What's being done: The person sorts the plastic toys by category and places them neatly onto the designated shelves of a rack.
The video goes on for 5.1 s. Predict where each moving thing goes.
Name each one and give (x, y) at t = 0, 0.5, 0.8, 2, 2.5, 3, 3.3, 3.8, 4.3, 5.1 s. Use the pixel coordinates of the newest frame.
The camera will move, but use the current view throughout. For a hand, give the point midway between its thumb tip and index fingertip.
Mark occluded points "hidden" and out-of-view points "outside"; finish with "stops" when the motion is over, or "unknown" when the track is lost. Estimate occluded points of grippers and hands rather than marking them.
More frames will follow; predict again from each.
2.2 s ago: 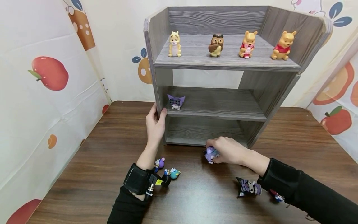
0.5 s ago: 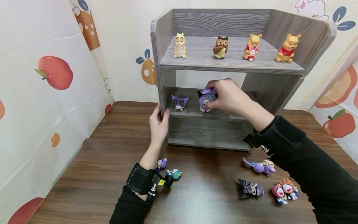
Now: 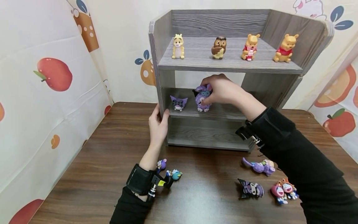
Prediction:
purple rabbit figure with cake: (261, 167) (261, 167) (261, 167) (261, 167) (261, 167) (259, 168) (257, 167) (252, 165) (246, 161) (245, 166)
right hand: (202, 96) (200, 92) (205, 91) (236, 144) (254, 164) (257, 169) (263, 171) (256, 171) (244, 168) (243, 163)

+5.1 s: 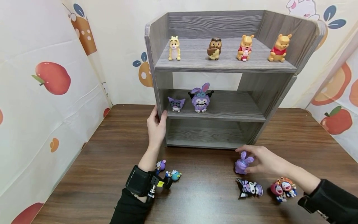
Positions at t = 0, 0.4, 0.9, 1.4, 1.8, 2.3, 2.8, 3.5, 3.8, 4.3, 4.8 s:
purple rabbit figure with cake: (242, 165) (242, 166) (239, 164) (237, 164) (238, 163) (237, 163) (238, 155) (242, 123) (239, 112) (231, 102) (228, 101)
right hand: (241, 162) (245, 162) (241, 161) (243, 159) (239, 162) (238, 161) (238, 153) (244, 120) (239, 109) (232, 96) (229, 96)

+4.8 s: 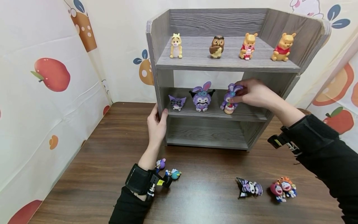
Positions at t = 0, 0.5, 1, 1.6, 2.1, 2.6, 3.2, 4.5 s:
black Kuromi figure with striped bow: (249, 188) (249, 188) (249, 188) (249, 188) (249, 188) (245, 188) (241, 186) (239, 173)
right hand: (231, 95) (233, 93) (248, 99) (239, 154) (242, 182) (245, 193) (240, 189) (235, 175)

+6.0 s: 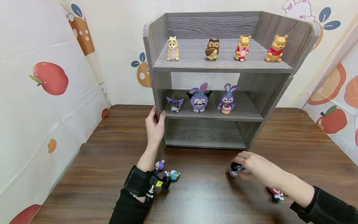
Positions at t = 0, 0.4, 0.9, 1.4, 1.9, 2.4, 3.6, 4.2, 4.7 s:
black Kuromi figure with striped bow: (236, 169) (247, 149) (254, 122) (254, 105) (251, 102) stops
right hand: (237, 171) (244, 151) (255, 123) (254, 104) (253, 103) (252, 102) (259, 128) (272, 170) (284, 182)

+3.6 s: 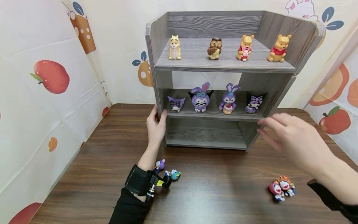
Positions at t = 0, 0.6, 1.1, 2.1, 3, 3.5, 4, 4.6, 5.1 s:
orange-maned Doraemon figure: (286, 185) (286, 185) (286, 185) (279, 174) (275, 173) (276, 171) (275, 172) (252, 157) (240, 139)
right hand: (262, 128) (273, 171) (285, 183) (279, 177) (275, 176) (275, 174) (274, 175) (252, 159) (243, 141)

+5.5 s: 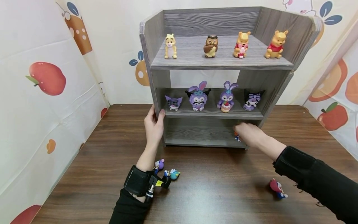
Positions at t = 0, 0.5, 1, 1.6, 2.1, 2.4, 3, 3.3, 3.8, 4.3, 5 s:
pink Doraemon figure: (277, 189) (277, 189) (277, 189) (277, 189) (277, 189) (277, 189) (275, 187) (265, 178) (254, 163) (254, 166) (252, 165)
right hand: (241, 137) (241, 137) (241, 136) (243, 143) (258, 170) (269, 183) (273, 188) (263, 178) (253, 164) stops

